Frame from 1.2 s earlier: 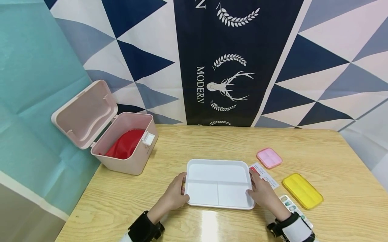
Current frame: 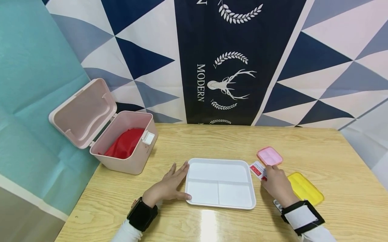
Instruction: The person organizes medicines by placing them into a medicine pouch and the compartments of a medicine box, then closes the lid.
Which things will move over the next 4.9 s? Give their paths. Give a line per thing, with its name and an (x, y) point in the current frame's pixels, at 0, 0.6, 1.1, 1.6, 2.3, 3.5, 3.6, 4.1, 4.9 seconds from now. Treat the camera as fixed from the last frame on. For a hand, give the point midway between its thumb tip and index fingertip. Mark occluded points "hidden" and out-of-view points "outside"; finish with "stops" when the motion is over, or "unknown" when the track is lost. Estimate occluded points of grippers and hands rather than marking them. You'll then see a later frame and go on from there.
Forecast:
red and white twin sachet: (261, 172) (265, 175) (257, 168) (220, 174) (201, 189) (202, 193) stops
capsule blister pack: (279, 205) (279, 205) (279, 205) (279, 205) (279, 205) (279, 205) (279, 205) (279, 205) (288, 215)
right hand: (272, 178) (276, 172) (269, 161) (228, 167) (208, 182) (214, 182) (218, 180) (251, 177) (287, 198)

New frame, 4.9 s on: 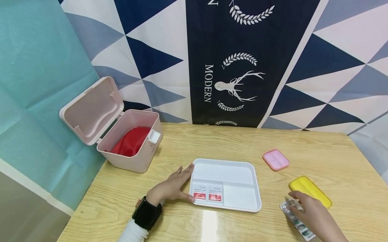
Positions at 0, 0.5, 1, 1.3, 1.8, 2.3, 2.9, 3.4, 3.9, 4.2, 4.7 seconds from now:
capsule blister pack: (298, 219) (297, 217) (294, 213) (291, 209) (272, 191) (246, 188) (237, 196) (239, 196) (239, 197) stops
right hand: (293, 202) (296, 214) (295, 212) (294, 207) (274, 190) (248, 187) (236, 195) (239, 197) (238, 199) (239, 200) (241, 201)

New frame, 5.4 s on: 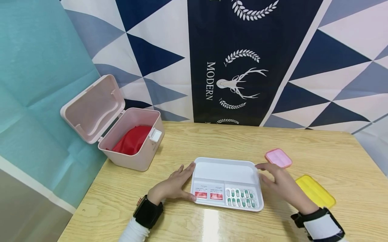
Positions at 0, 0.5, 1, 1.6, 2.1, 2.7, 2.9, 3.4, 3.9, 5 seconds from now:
small pink pill case: (278, 158) (276, 158) (276, 158) (273, 156) (255, 155) (227, 166) (223, 168) (220, 169) (218, 169) (217, 170)
right hand: (264, 172) (280, 159) (282, 159) (279, 157) (262, 156) (234, 167) (230, 169) (225, 172) (223, 174) (226, 170)

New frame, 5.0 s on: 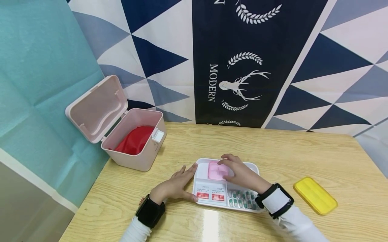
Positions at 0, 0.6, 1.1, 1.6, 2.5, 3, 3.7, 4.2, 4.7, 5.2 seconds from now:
yellow pill case: (315, 196) (315, 196) (315, 196) (310, 193) (307, 190) (289, 177) (252, 167) (242, 170) stops
right hand: (227, 171) (260, 165) (286, 173) (305, 185) (308, 184) (289, 175) (250, 169) (240, 172) (242, 174) (236, 176)

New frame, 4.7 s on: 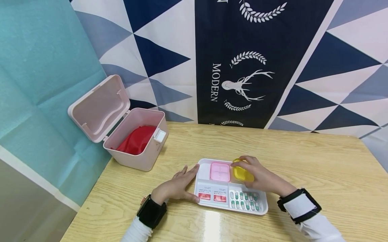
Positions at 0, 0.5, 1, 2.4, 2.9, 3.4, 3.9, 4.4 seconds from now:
white divided tray: (230, 186) (230, 186) (230, 186) (230, 186) (231, 186) (230, 186) (231, 187) (226, 179)
capsule blister pack: (245, 201) (245, 201) (245, 201) (245, 201) (245, 202) (246, 202) (246, 202) (243, 191)
small pink pill case: (220, 172) (220, 172) (220, 172) (220, 172) (219, 172) (219, 172) (219, 173) (212, 167)
yellow pill case: (246, 172) (244, 173) (243, 173) (245, 175) (246, 176) (245, 175) (245, 176) (238, 165)
right hand: (244, 175) (239, 177) (237, 177) (264, 175) (268, 190) (269, 195) (270, 195) (266, 179)

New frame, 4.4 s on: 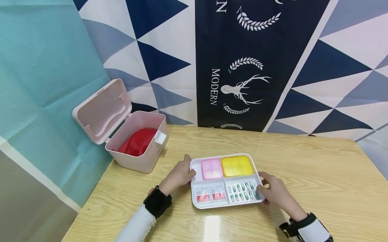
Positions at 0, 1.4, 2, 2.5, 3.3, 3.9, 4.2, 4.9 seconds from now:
white divided tray: (225, 180) (160, 133) (138, 128) (135, 129) (137, 131) stops
red and white twin sachet: (210, 194) (164, 146) (142, 141) (140, 141) (140, 141) (140, 143) stops
capsule blister pack: (242, 192) (180, 124) (156, 119) (153, 120) (153, 122) stops
small pink pill case: (212, 169) (146, 134) (124, 132) (122, 133) (123, 134) (124, 136) stops
yellow pill case: (237, 166) (161, 117) (138, 113) (135, 115) (136, 118) stops
left hand: (199, 165) (133, 146) (112, 146) (111, 145) (110, 145) (112, 145) stops
right hand: (264, 180) (195, 120) (166, 123) (162, 127) (161, 129) stops

